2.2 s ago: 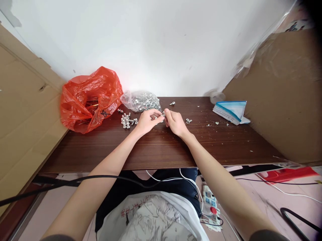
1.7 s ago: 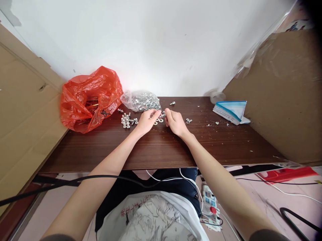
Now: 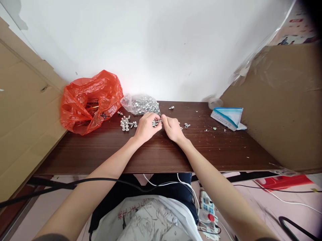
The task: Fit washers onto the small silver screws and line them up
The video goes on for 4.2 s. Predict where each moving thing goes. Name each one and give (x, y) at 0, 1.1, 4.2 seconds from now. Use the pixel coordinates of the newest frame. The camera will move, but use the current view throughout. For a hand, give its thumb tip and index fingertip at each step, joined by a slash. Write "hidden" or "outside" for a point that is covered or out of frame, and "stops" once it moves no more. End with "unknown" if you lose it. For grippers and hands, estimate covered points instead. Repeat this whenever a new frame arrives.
left hand: (160, 121)/(160, 122) (160, 123)/(160, 123) (159, 128)/(157, 129)
right hand: (162, 115)/(163, 126) (162, 114)/(162, 128) (167, 114)/(156, 119)

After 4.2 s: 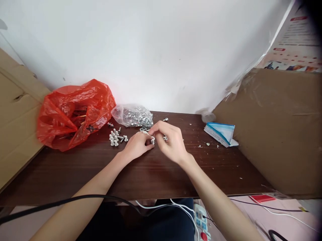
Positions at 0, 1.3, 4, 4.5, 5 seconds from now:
right hand: (160, 135)/(148, 141) (153, 137)/(155, 145) unknown

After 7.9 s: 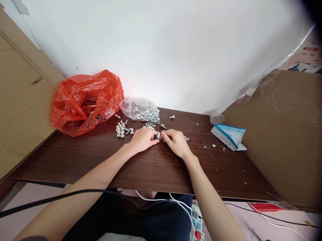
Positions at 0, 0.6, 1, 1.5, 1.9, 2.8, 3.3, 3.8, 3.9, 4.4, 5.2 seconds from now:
right hand: (162, 133)/(164, 142) (160, 134)/(164, 145) (159, 136)/(163, 145) (157, 137)/(160, 146) (161, 134)/(160, 141) (162, 136)/(160, 140) (163, 136)/(159, 138) (161, 137)/(158, 141) stops

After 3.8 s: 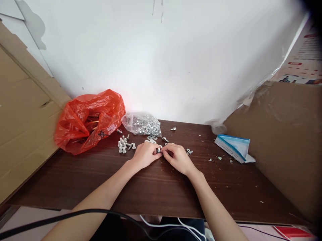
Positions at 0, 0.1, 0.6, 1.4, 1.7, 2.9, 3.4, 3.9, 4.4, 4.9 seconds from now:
left hand: (160, 154)/(159, 155) (159, 154)/(159, 154) (159, 153)/(158, 155) (158, 153)/(156, 155) (158, 153)/(157, 155) (159, 152)/(162, 148) (158, 149)/(158, 148) (158, 151)/(155, 153) stops

